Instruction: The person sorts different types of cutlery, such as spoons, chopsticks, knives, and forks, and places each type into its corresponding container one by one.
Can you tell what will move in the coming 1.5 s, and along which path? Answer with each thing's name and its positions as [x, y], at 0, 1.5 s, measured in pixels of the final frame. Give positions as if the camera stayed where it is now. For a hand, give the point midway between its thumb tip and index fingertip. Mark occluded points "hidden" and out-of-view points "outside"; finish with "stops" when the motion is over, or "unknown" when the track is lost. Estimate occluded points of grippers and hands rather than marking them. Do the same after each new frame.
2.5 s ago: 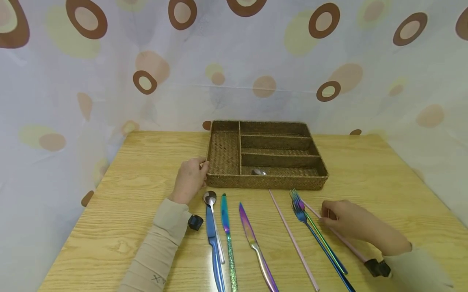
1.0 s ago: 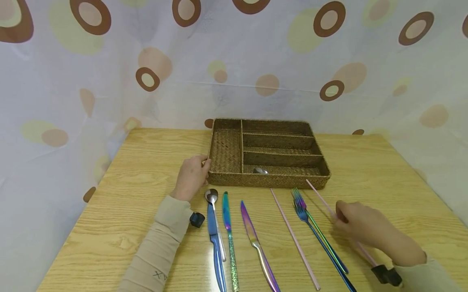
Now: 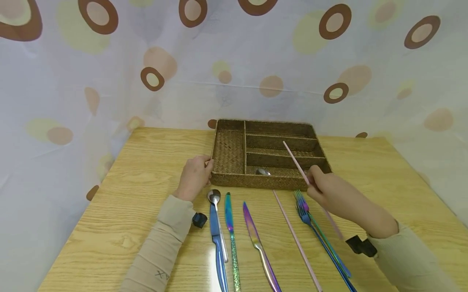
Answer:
pink chopstick: [313, 190] [250, 149]
right hand: [311, 183] [249, 148]

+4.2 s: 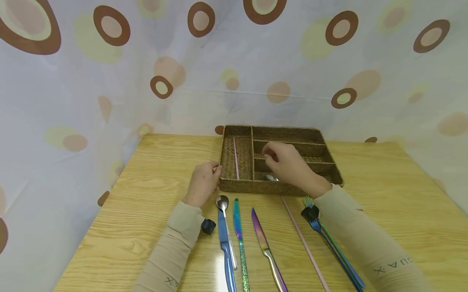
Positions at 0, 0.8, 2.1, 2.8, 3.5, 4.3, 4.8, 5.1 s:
iridescent rainbow fork: [328, 238] [328, 238] [331, 237] [339, 236] [342, 226] [324, 180] [310, 160] [304, 153]
right hand: [267, 155] [317, 196] [332, 236] [338, 235] [343, 226] [329, 182] [314, 160] [307, 153]

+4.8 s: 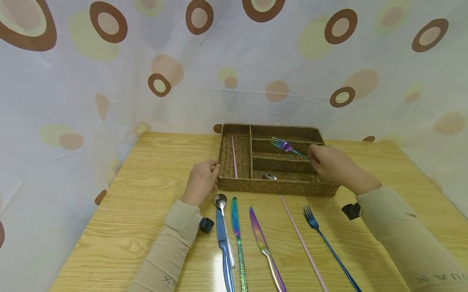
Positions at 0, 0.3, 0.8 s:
iridescent rainbow fork: [309, 159] [302, 152] [297, 152]
right hand: [312, 159] [305, 152] [299, 152]

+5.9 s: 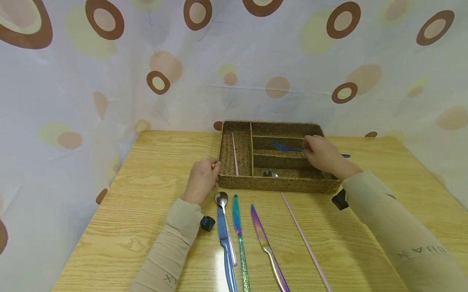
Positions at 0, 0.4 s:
blue metallic fork: [310, 151] [300, 147]

